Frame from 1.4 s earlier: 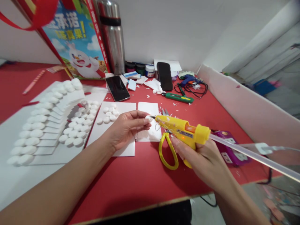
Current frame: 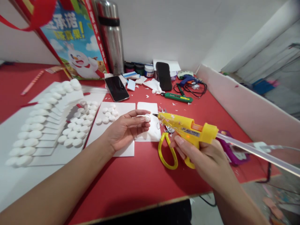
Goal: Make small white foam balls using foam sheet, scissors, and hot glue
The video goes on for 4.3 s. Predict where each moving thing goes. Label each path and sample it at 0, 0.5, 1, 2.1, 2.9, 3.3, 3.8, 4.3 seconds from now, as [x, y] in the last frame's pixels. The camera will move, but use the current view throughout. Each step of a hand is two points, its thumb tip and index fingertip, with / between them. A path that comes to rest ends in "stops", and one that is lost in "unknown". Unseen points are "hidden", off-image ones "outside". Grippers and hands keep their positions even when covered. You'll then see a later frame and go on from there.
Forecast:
yellow hot glue gun: [190, 131] [205, 121] [203, 112] [201, 117] stops
left hand: [147, 120]/[148, 113] [152, 121]/[150, 116] [153, 121]/[152, 120] [151, 120]/[150, 118] [149, 118]/[147, 113] [150, 119]/[147, 115] stops
right hand: [175, 136]/[177, 148] [191, 124]/[194, 141] [192, 113]/[191, 121] [194, 135]/[203, 124] [151, 123]/[147, 117] [150, 124]/[148, 122] stops

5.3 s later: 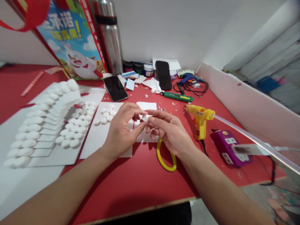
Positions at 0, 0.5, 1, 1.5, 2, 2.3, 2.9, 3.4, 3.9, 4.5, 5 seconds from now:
small white foam ball: [146, 117] [149, 118] [150, 119] [145, 115] [147, 115] [148, 116] [149, 116] [145, 117] [145, 116] [109, 120] [97, 123]
left hand: [148, 120]/[149, 115] [150, 122]/[153, 116] [150, 122]/[152, 118] [146, 112]/[143, 111] [151, 118]/[149, 114] [149, 119]/[151, 115] [150, 119]/[153, 116] [149, 120]/[147, 106] [149, 120]/[149, 113] [114, 121]/[115, 119] [102, 128]/[102, 121]
right hand: [148, 118]/[147, 115] [148, 117]/[151, 122] [149, 117]/[153, 124] [147, 118]/[147, 113] [146, 117]/[149, 115] [148, 120]/[150, 118] [150, 121]/[151, 121] [152, 121]/[153, 116] [155, 119]/[152, 116] [158, 118]/[155, 115] [156, 118]/[152, 117]

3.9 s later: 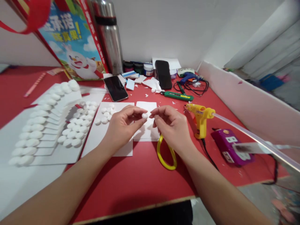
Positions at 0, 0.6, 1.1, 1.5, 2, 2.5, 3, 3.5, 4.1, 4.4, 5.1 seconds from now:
small white foam ball: [145, 116] [110, 119] [98, 122] [102, 121] [136, 118] [160, 116] [161, 123] [148, 119] [141, 124] [139, 126] [132, 133]
left hand: [149, 119]/[149, 113] [115, 120]/[115, 118] [103, 128]/[103, 120] [104, 124]/[104, 120] [121, 115]/[120, 113] [114, 115]/[115, 126] [143, 133]/[145, 107] [141, 126]/[140, 113] [138, 125]/[143, 117] [103, 127]/[102, 123] [132, 134]/[134, 130]
right hand: [155, 118]/[152, 115] [158, 117]/[155, 114] [156, 118]/[152, 116] [156, 118]/[151, 116] [160, 116]/[157, 112] [162, 118]/[156, 111] [164, 125]/[161, 121] [148, 120]/[147, 118] [147, 122]/[143, 120] [152, 116]/[149, 115] [137, 133]/[136, 132]

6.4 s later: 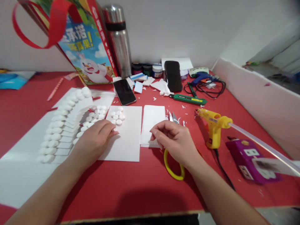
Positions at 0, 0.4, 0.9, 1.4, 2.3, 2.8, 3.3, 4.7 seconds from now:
thin white sheet: [152, 123] [152, 123] [152, 123] [152, 123] [153, 127] [151, 126] [148, 129] [156, 127]
left hand: [116, 132]/[115, 130] [115, 136]/[115, 127] [112, 130]/[115, 128] [139, 113]/[141, 111] [137, 116]/[140, 112] [138, 116]/[134, 103] [143, 128]/[137, 100] [132, 117]/[138, 115]
right hand: [152, 131]/[152, 135] [152, 131]/[153, 135] [156, 134]/[156, 134] [152, 142]/[153, 135] [162, 128]/[168, 133] [170, 112]/[176, 114] [164, 106]/[162, 117] [162, 117]/[159, 116]

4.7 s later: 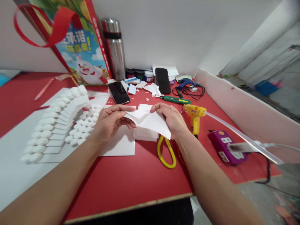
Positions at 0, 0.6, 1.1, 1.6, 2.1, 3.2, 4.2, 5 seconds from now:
thin white sheet: [150, 121] [148, 129] [148, 131] [147, 134] [150, 132] [154, 143] [154, 144] [158, 141]
left hand: [129, 111]/[134, 109] [140, 118]/[138, 110] [138, 118]/[137, 112] [138, 115]/[135, 119] [136, 120]/[140, 115] [135, 129]/[139, 132] [137, 129]/[138, 132] [142, 128]/[141, 124]
right hand: [156, 112]/[152, 111] [140, 121]/[144, 116] [143, 117]/[144, 125] [140, 124]/[146, 124] [143, 125]/[147, 119] [143, 114]/[151, 118] [133, 126]/[134, 128] [136, 128]/[141, 133]

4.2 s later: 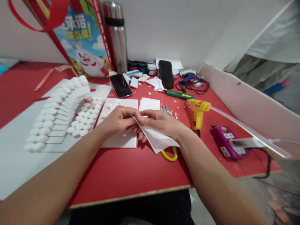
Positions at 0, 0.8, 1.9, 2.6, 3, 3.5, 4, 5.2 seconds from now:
thin white sheet: [157, 137] [161, 134] [159, 135] [160, 136] [138, 115] [161, 138] [139, 114] [156, 132]
left hand: [139, 122]/[141, 125] [145, 120]/[143, 117] [143, 112]/[137, 126] [143, 118]/[136, 125] [137, 111]/[136, 124] [142, 116]/[136, 124] [138, 107]/[140, 125] [140, 115]/[139, 120]
right hand: [137, 117]/[137, 121] [139, 120]/[144, 126] [140, 117]/[145, 126] [145, 118]/[150, 126] [143, 117]/[144, 122] [144, 116]/[148, 127] [145, 115]/[148, 123] [146, 111]/[147, 117]

